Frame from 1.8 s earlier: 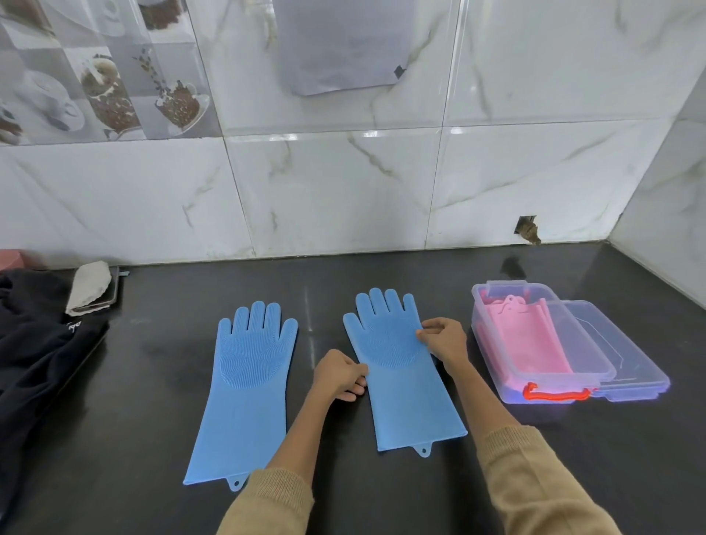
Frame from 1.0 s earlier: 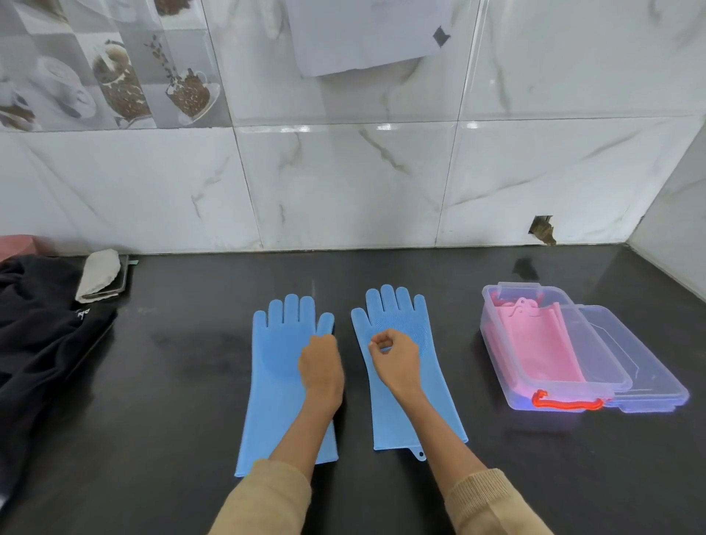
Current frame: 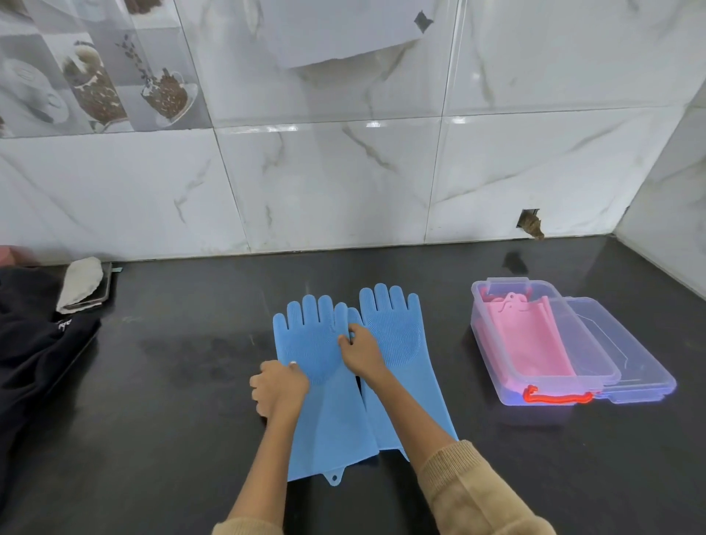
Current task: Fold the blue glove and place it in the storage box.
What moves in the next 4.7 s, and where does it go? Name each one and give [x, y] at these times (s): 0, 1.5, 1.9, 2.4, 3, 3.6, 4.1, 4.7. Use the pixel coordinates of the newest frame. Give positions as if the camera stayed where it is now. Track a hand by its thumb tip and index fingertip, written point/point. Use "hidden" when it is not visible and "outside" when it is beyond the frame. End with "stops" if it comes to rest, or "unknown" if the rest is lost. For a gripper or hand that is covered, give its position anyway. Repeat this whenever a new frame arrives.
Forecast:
blue silicone glove: [325, 388] [397, 371] [397, 371] [397, 369] [397, 370] [386, 407] stops
blue silicone glove: [404, 367] hidden hidden [399, 375] hidden hidden [392, 412] hidden
left hand: [291, 365]/[273, 375] [363, 335]/[360, 353] [362, 347]/[361, 364] [360, 348]/[354, 366] [362, 349]/[351, 358] [350, 392]/[338, 396] [351, 397]/[345, 396] [340, 428]/[357, 406]
right hand: [342, 336]/[337, 343] [425, 332]/[430, 335] [429, 349]/[432, 352] [427, 348]/[433, 352] [426, 349]/[432, 357] [415, 379]/[424, 384] [418, 368]/[425, 375] [439, 409]/[411, 394]

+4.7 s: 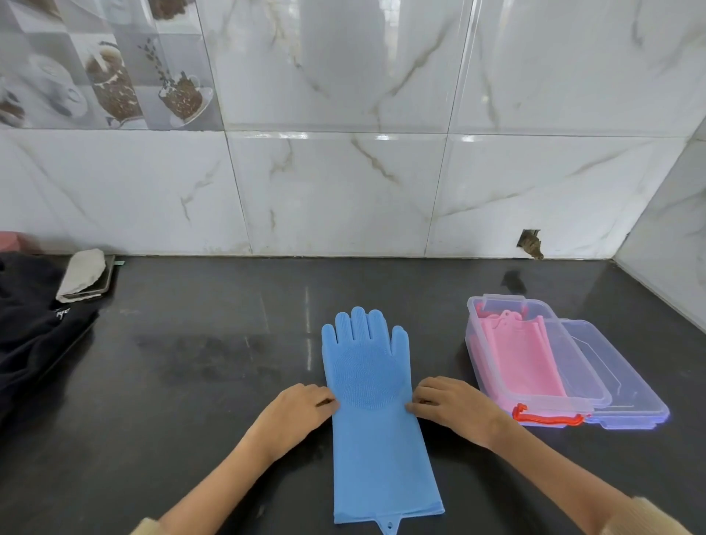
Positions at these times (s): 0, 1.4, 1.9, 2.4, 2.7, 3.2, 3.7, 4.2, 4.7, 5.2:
blue silicone glove: [375, 417] [364, 346] [362, 346] [355, 346] [347, 354] [362, 345] [539, 332] [444, 322] [366, 310] [369, 320]
clear storage box with red latches: [532, 362] [532, 362] [532, 362] [532, 362] [532, 362] [532, 362] [528, 385] [440, 366] [372, 353] [374, 348]
left hand: [326, 436]/[345, 414] [329, 360]/[336, 338] [330, 344]/[328, 353] [337, 334]/[321, 350] [330, 345]/[330, 353] [337, 329]/[330, 325] [505, 315]/[499, 305] [411, 306]/[406, 293] [341, 306]/[321, 273] [350, 316]/[331, 287]
right hand: [427, 423]/[400, 406] [402, 344]/[409, 362] [401, 338]/[406, 366] [369, 333]/[380, 358] [363, 343]/[368, 349] [395, 325]/[388, 332] [582, 314]/[565, 323] [478, 302]/[477, 309] [393, 279]/[398, 272] [398, 311]/[407, 281]

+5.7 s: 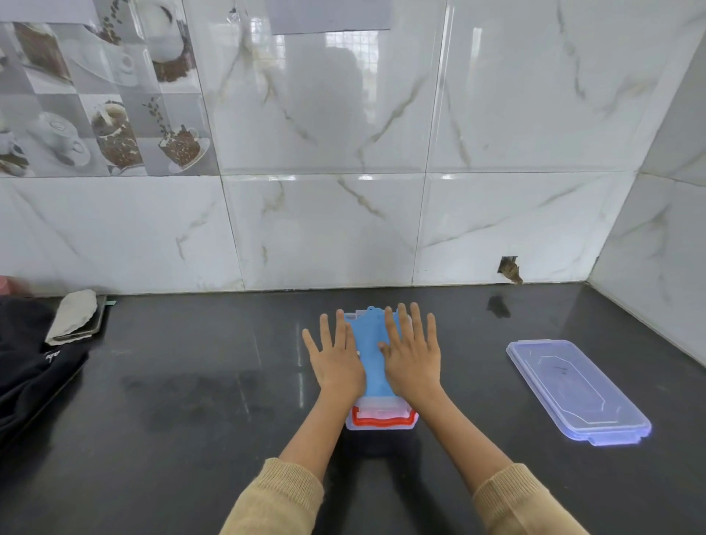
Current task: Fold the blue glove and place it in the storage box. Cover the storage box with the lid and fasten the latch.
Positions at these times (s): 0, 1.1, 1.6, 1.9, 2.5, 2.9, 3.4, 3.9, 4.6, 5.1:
clear plastic lid: [577, 389] [577, 389] [577, 389] [571, 381] [570, 386] [532, 343] [382, 347] [371, 357] [357, 353] [355, 352]
left hand: [357, 347]/[345, 314] [371, 356]/[364, 321] [519, 354]/[513, 316] [565, 401]/[525, 370] [548, 400]/[521, 369] [509, 338]/[492, 311] [344, 345]/[332, 320] [342, 355]/[348, 347] [325, 355]/[332, 346] [318, 339]/[309, 326]
right hand: [383, 338]/[391, 301] [371, 355]/[374, 319] [525, 355]/[530, 321] [623, 407]/[634, 393] [631, 420]/[631, 406] [565, 386]/[571, 377] [424, 371]/[428, 354] [409, 375]/[417, 358] [393, 372]/[401, 353] [405, 345]/[400, 333]

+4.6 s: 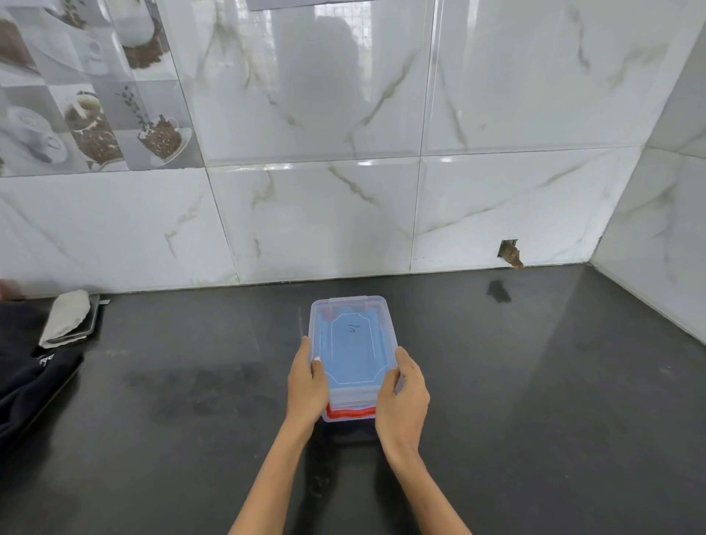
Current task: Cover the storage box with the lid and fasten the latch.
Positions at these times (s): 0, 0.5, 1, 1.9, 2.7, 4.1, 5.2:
blue silicone glove: [355, 353] [355, 353] [354, 351] [351, 356] [343, 352] stops
clear storage box with red latches: [354, 364] [354, 364] [355, 363] [354, 368] [346, 363] [338, 362] [338, 362]
clear plastic lid: [353, 349] [352, 347] [355, 349] [352, 352] [344, 346] [336, 347] [336, 347]
left hand: [321, 351]/[327, 342] [313, 335]/[303, 321] [321, 300]/[316, 316] [299, 310]/[306, 320] [300, 372]/[274, 358] [356, 400]/[365, 374] [367, 406]/[368, 377]
right hand: [390, 366]/[398, 346] [401, 338]/[396, 326] [375, 297]/[375, 298] [365, 302]/[365, 321] [397, 362]/[418, 351] [399, 354]/[418, 344] [404, 341]/[397, 361]

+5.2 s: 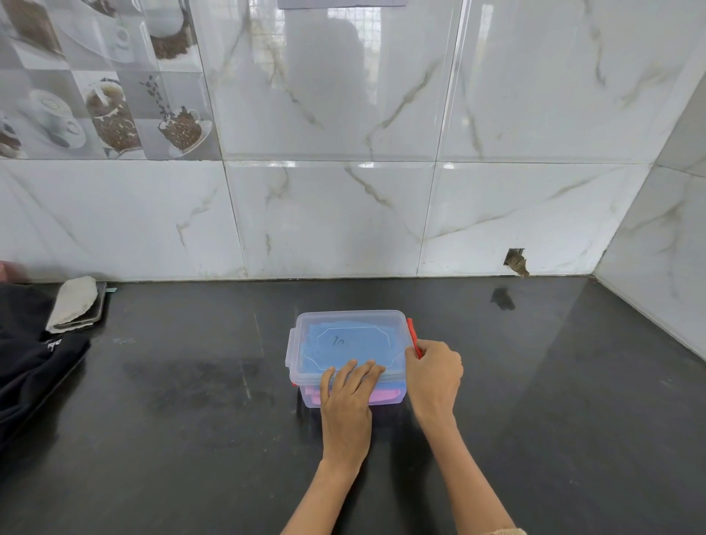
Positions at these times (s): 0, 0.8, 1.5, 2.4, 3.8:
blue silicone glove: [351, 349] [351, 349] [351, 349] [351, 349] [480, 360]
clear storage box with red latches: [351, 361] [351, 361] [351, 361] [351, 361] [477, 373]
clear plastic lid: [350, 346] [350, 346] [350, 346] [350, 346] [483, 357]
left hand: [377, 404]/[380, 376] [281, 386]/[267, 382] [285, 358]/[275, 358] [296, 354]/[283, 348] [426, 322]/[448, 337]
right hand: [416, 342]/[409, 362] [371, 395]/[359, 367] [374, 393]/[361, 369] [366, 389]/[359, 367] [556, 364]/[535, 363]

